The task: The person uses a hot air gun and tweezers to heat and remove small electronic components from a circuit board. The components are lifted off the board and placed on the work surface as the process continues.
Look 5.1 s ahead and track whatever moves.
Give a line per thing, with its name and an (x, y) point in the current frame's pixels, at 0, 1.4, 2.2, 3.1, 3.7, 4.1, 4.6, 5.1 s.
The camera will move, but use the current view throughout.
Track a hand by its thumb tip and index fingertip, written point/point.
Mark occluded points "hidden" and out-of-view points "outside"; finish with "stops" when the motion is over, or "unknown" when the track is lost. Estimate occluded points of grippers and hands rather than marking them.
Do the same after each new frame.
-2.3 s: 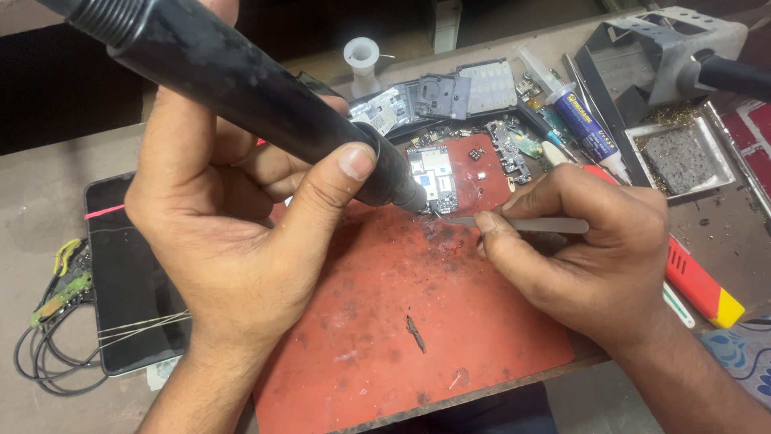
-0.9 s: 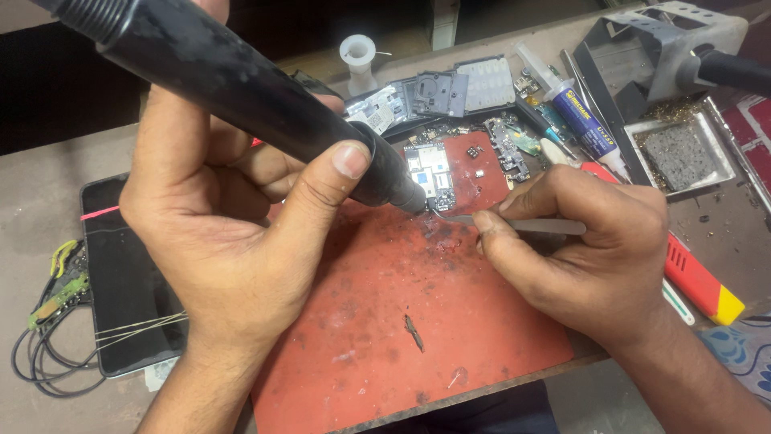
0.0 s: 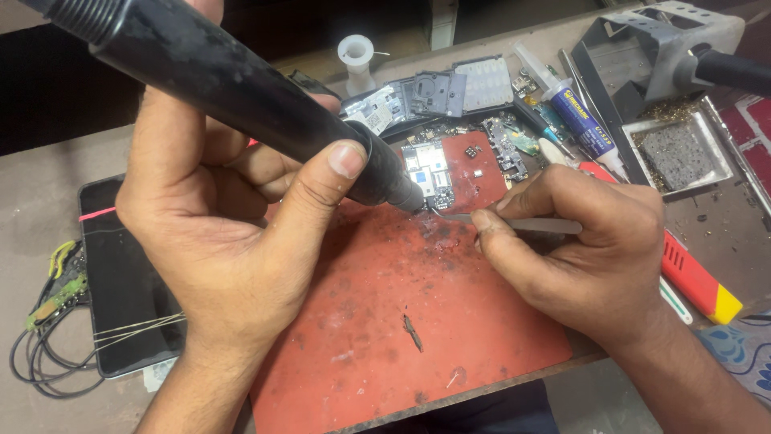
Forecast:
black hot air gun: (247, 93) (241, 88) (320, 73) (378, 78) (378, 81) (380, 82) (386, 85) (393, 91)
left hand: (352, 139)/(212, 5) (346, 133)/(198, 5) (367, 88)/outside (397, 52)/outside (402, 54)/outside (396, 60)/outside (408, 60)/outside (429, 65)/outside

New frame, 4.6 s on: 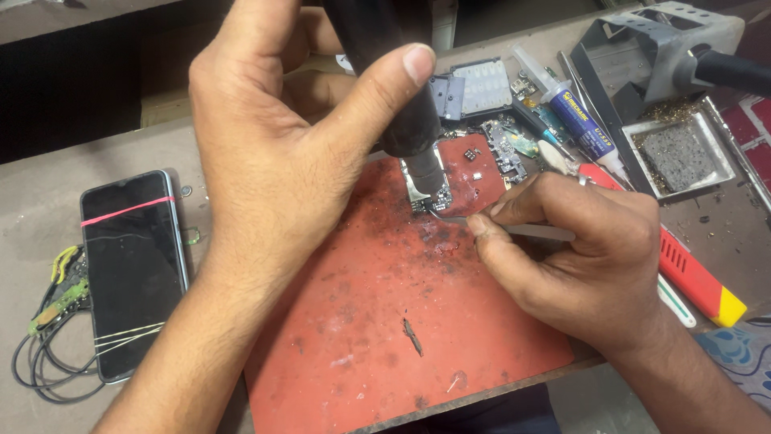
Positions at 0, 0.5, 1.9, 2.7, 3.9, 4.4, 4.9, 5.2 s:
metal tweezers: (506, 228) (504, 229) (507, 228) (503, 236) (460, 222) stops
left hand: (410, 56)/outside (430, 61)/outside (427, 60)/outside (429, 63)/outside (427, 58)/outside (425, 59)/outside (427, 61)/(385, 1) (430, 64)/(388, 1)
right hand: (481, 218)/(506, 232) (483, 218)/(505, 233) (484, 217)/(507, 231) (480, 223)/(503, 237) (472, 233)/(504, 253) (473, 234)/(509, 259) stops

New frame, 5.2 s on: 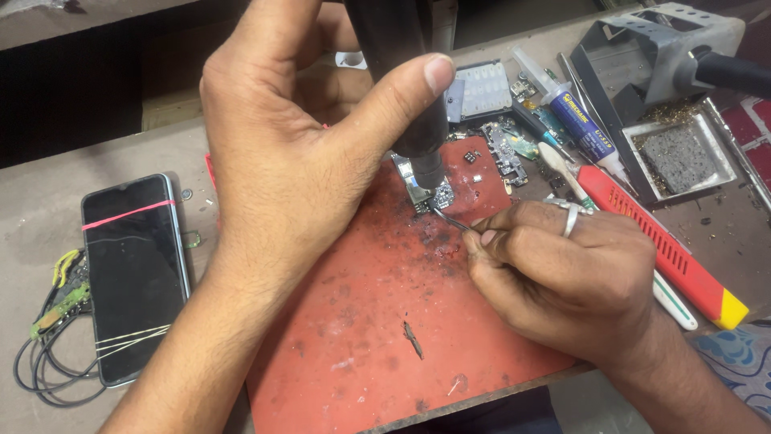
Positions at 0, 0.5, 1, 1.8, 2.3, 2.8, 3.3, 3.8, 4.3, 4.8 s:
black hot air gun: (400, 84) (400, 84) (401, 85) (399, 83) (385, 84) stops
left hand: (430, 67)/(389, 5) (431, 65)/(390, 6) (436, 63)/(391, 21) (421, 71)/(380, 30) (413, 73)/outside (419, 73)/outside (420, 74)/outside (424, 74)/outside (420, 74)/outside (422, 79)/outside

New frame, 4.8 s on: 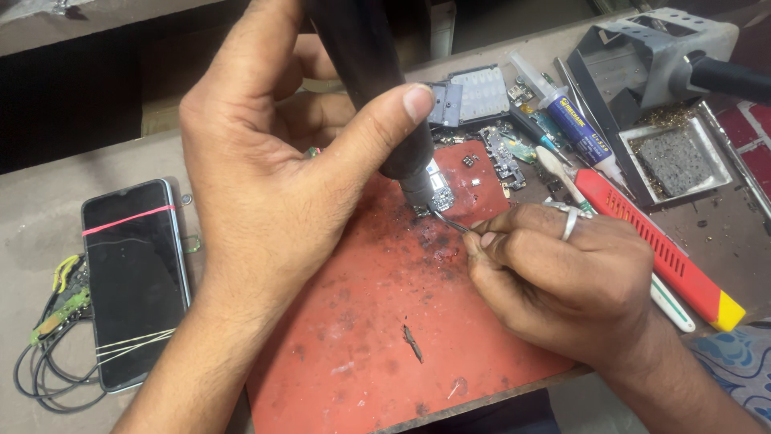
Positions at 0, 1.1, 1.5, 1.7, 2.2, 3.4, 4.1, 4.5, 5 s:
black hot air gun: (376, 92) (380, 95) (369, 88) (370, 88) (396, 89) (402, 92) (412, 95) stops
left hand: (415, 88)/outside (423, 89)/outside (407, 81)/outside (408, 85)/outside (427, 75)/outside (438, 75)/(398, 14) (450, 82)/(410, 14) (452, 80)/(412, 10) (442, 82)/(407, 17)

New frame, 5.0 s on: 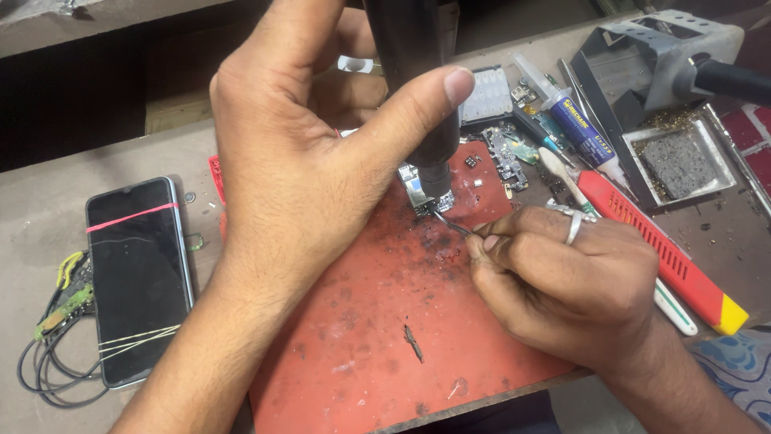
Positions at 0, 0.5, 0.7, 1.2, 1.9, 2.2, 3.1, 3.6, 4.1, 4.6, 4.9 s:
black hot air gun: (416, 89) (413, 88) (408, 87) (382, 78) (344, 72) (349, 74) stops
metal tweezers: (463, 229) (463, 230) (463, 230) (461, 227) (489, 186) (490, 187) (532, 187) (533, 184) (540, 151) (536, 146) (541, 156)
small black electronic component: hidden hidden hidden (428, 206) (459, 163) (463, 166) (461, 163) (462, 178) (468, 165) stops
left hand: (448, 77)/(416, 13) (444, 79)/(411, 14) (437, 83)/outside (407, 63)/outside (368, 69)/outside (379, 66)/outside (383, 60)/outside (390, 56)/outside (388, 66)/outside (388, 63)/outside (393, 59)/outside
right hand: (477, 239)/(513, 268) (476, 238)/(513, 267) (476, 237)/(512, 266) (472, 237)/(511, 265) (506, 194)/(529, 214) (504, 190)/(527, 206) (505, 179)/(563, 113) (515, 183)/(532, 167) (519, 144)/(528, 146) (517, 139)/(533, 148) (517, 148)/(534, 157)

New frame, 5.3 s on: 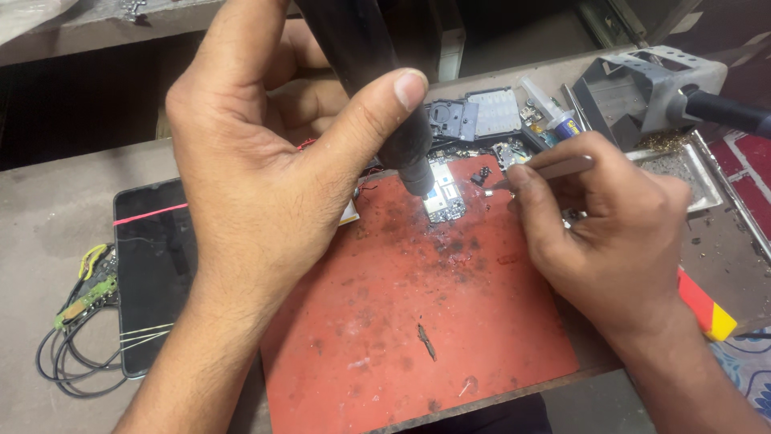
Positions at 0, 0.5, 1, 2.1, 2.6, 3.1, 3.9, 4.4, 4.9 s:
metal tweezers: (542, 174) (611, 152) (582, 173) (529, 181) (528, 180) (534, 188) (515, 177) (504, 159) (485, 212)
small circuit board with silver shields: (442, 192) (442, 192) (442, 192) (442, 192) (442, 192) (438, 204) (437, 251) (436, 231) (431, 229)
left hand: (407, 73)/outside (412, 83)/outside (394, 78)/outside (388, 72)/outside (389, 70)/outside (387, 71)/outside (383, 59)/(329, 1) (395, 67)/outside (386, 71)/(337, 5)
right hand: (521, 164)/(534, 174) (582, 138)/(595, 139) (541, 187)/(550, 163) (487, 178)/(491, 177) (488, 179)/(491, 179) (492, 187)/(496, 186) (485, 209)/(496, 201) (478, 187)/(483, 179) (463, 244)/(469, 239)

